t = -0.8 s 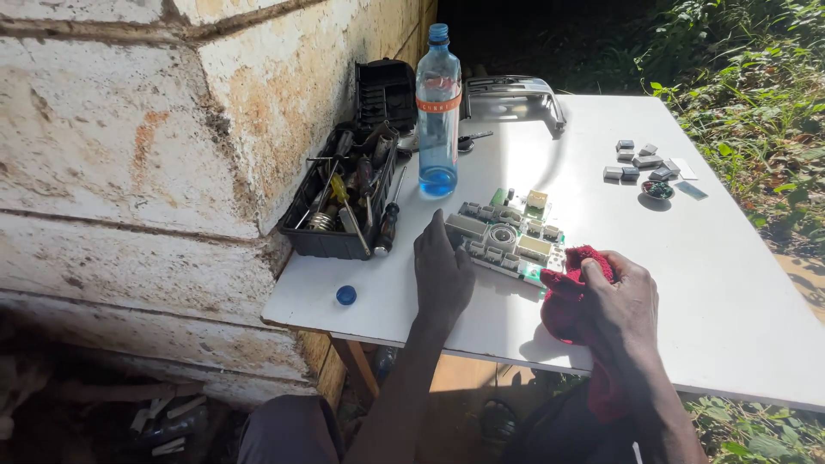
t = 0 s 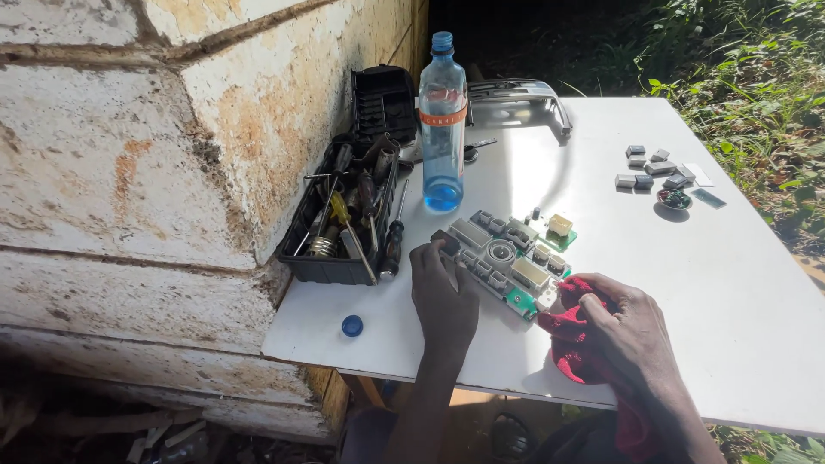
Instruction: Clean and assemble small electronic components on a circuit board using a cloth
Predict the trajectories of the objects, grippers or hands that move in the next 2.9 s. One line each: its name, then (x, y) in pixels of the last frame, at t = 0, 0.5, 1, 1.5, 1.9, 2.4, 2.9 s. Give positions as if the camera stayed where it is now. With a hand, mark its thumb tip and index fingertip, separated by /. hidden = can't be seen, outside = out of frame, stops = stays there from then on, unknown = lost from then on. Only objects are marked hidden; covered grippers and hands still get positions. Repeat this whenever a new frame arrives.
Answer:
circuit board with grey button housings: (504, 254) (507, 256) (505, 258) (513, 250) (510, 247) (520, 250) (522, 250)
red cloth: (586, 348) (626, 320) (662, 314) stops
left hand: (457, 269)/(443, 242) (464, 275)/(466, 240) (448, 274)/(436, 230) (452, 278)/(451, 243) (480, 281)/(487, 252) (496, 278)/(501, 264) (501, 289)/(503, 268)
right hand: (580, 300)/(565, 277) (616, 252)/(607, 233) (532, 316)/(539, 283) (534, 288)/(525, 271) (530, 281)/(527, 269) (552, 275)/(557, 282) (548, 256)/(550, 266)

